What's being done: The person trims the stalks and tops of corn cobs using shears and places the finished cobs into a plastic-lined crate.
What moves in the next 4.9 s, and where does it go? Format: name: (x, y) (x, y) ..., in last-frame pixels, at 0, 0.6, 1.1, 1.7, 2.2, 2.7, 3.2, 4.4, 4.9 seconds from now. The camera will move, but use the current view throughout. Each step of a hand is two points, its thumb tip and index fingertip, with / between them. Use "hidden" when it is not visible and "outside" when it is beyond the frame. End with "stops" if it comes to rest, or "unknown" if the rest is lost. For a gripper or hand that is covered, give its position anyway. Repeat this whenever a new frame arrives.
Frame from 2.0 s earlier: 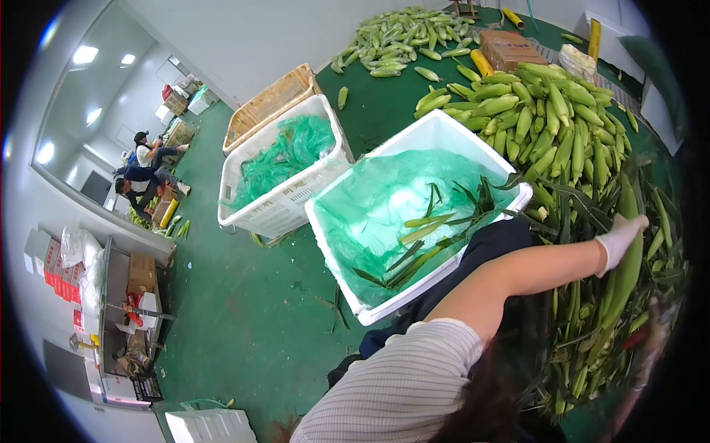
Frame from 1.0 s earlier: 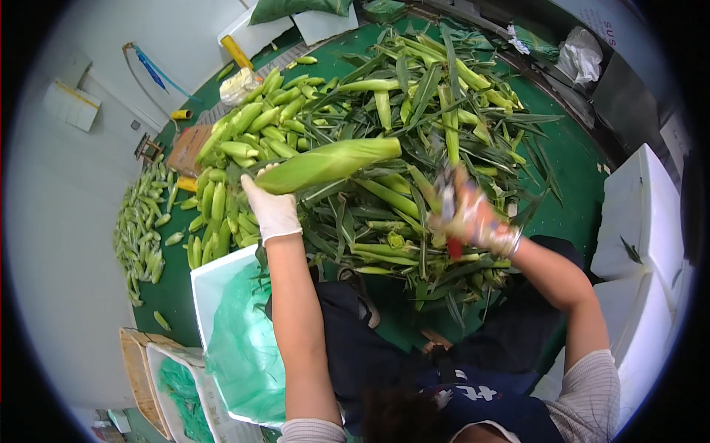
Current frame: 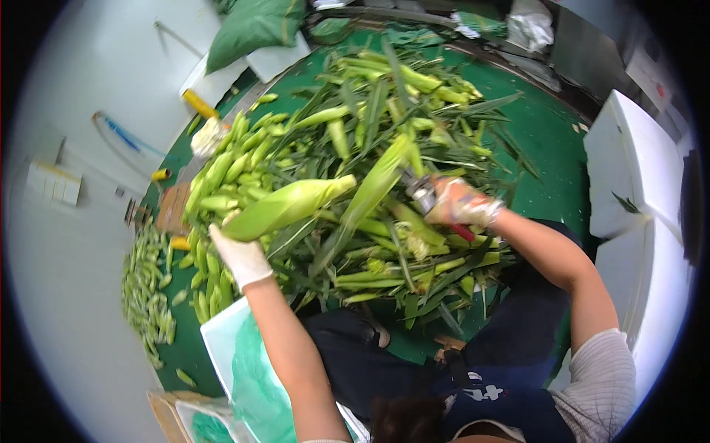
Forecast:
red-handled shears: (433, 205) (478, 206) (421, 167) (400, 152) (418, 180) (436, 209) (418, 255) (402, 208) (449, 208)
green corn cob: (283, 207) (342, 212) (341, 185) (312, 176) (267, 210) (380, 219) (343, 227) (345, 250) (264, 229)
left hand: (209, 226)/(230, 212) (280, 186)/(312, 191) (269, 172)/(300, 173) (241, 204)/(266, 195) (206, 231)/(229, 229) (331, 149)/(335, 157) (359, 215)/(343, 194) (340, 275)/(364, 243) (247, 215)/(250, 213)
right hand: (427, 213)/(435, 197) (471, 209)/(472, 194) (410, 172)/(410, 132) (379, 152)/(377, 139) (441, 116)/(438, 91) (416, 226)/(410, 205) (411, 277)/(410, 217) (397, 239)/(394, 224) (437, 223)/(437, 211)

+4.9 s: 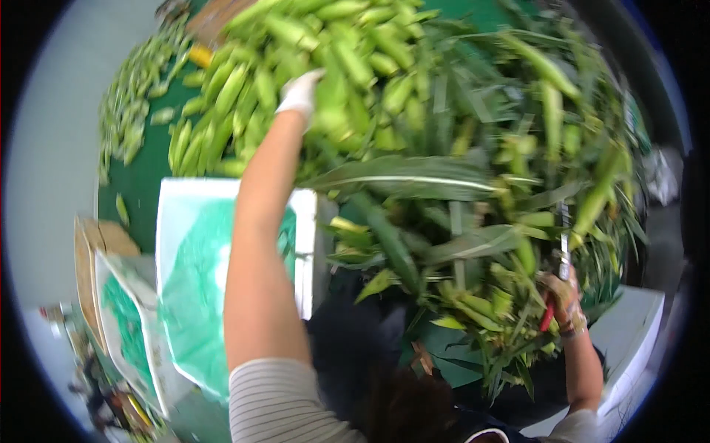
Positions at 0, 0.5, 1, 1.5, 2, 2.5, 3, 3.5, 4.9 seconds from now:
red-handled shears: (561, 275) (574, 253) (566, 265) (569, 290) (573, 314) (567, 314) (561, 307) (608, 288) (585, 266)
green corn cob: hidden (265, 326) (265, 326) (270, 329) (256, 294) (244, 300) (70, 116) (615, 265) (601, 185)
left hand: (323, 70)/(326, 69) (227, 273)/(225, 272) (306, 332)/(298, 320) (276, 334)/(271, 321) (256, 275)/(244, 273) (257, 293)/(261, 297) (53, 151)/(155, 103) (596, 245)/(572, 244) (552, 224)/(547, 205)
right hand: (542, 277)/(546, 263) (563, 261)/(557, 243) (558, 262)/(557, 251) (555, 294)/(570, 260) (556, 322)/(578, 284) (551, 325)/(580, 279) (536, 333)/(582, 290) (598, 308)/(611, 261) (575, 268)/(597, 239)

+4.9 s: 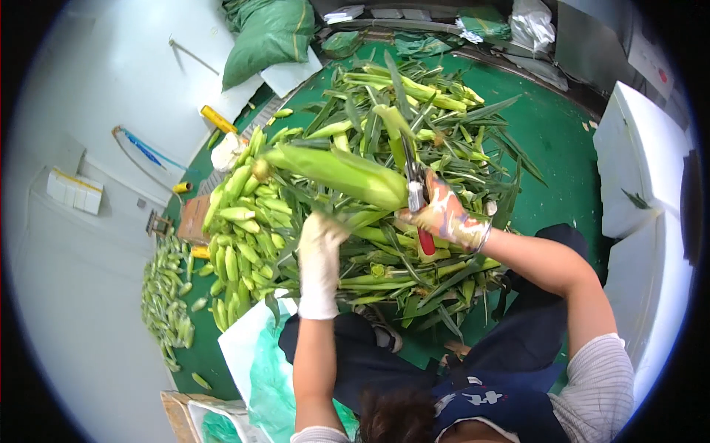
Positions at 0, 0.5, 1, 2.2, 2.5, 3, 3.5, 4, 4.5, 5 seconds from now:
red-handled shears: (417, 202) (397, 242) (412, 198) (450, 230) (457, 237) (443, 208) (425, 179) (444, 211) (469, 206) (448, 214)
green corn cob: (342, 175) (342, 224) (322, 237) (381, 235) (374, 255) (333, 255) (291, 264) (280, 224) hidden hidden
green corn cob: hidden hidden hidden hidden hidden hidden hidden hidden (337, 351) (279, 388)
left hand: (320, 223)/(326, 215) (309, 198)/(321, 195) (306, 208)/(304, 207) (387, 264)/(377, 225) (381, 275)/(386, 239) (332, 255)/(355, 235) (259, 235)/(287, 232) (235, 218)/(243, 216) (345, 359)/(334, 359) (292, 405)/(291, 399)
right hand: (398, 213)/(413, 180) (386, 262)/(390, 217) (404, 209)/(421, 186) (443, 257)/(422, 230) (454, 269)/(440, 245) (429, 230)/(433, 232) (408, 195)/(414, 198) (437, 225)/(440, 222) (454, 193)/(453, 196) (432, 216)/(437, 215)

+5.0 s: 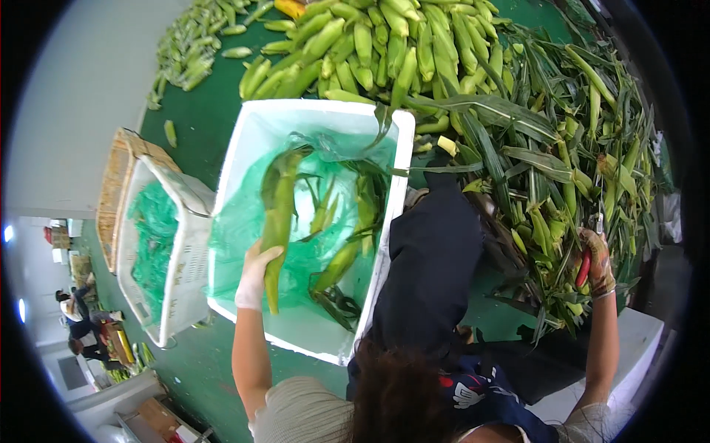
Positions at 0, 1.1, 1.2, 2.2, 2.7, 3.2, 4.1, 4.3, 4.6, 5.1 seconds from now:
red-handled shears: (592, 244) (605, 195) (604, 198) (608, 207) (674, 211) (589, 205) (599, 240) (605, 231) (598, 246) (631, 206)
green corn cob: (277, 216) (582, 90) (582, 91) (601, 140) (559, 128) (595, 154) (573, 188) (571, 187) (584, 204) (571, 186)
left hand: (279, 250)/(278, 237) (609, 93)/(581, 69) (608, 93)/(578, 66) (598, 76)/(582, 82) (523, 64)/(530, 80) (630, 99)/(599, 70) (573, 208)/(587, 168) (576, 205)/(581, 174) (607, 197)/(587, 197) (591, 140)/(581, 161)
right hand: (588, 231)/(581, 230) (620, 180)/(604, 175) (620, 181)/(604, 176) (608, 212)/(619, 213) (664, 194)/(673, 195) (581, 213)/(597, 185) (591, 245)/(593, 215) (596, 247)/(592, 244) (586, 262)/(583, 250) (621, 209)/(611, 208)

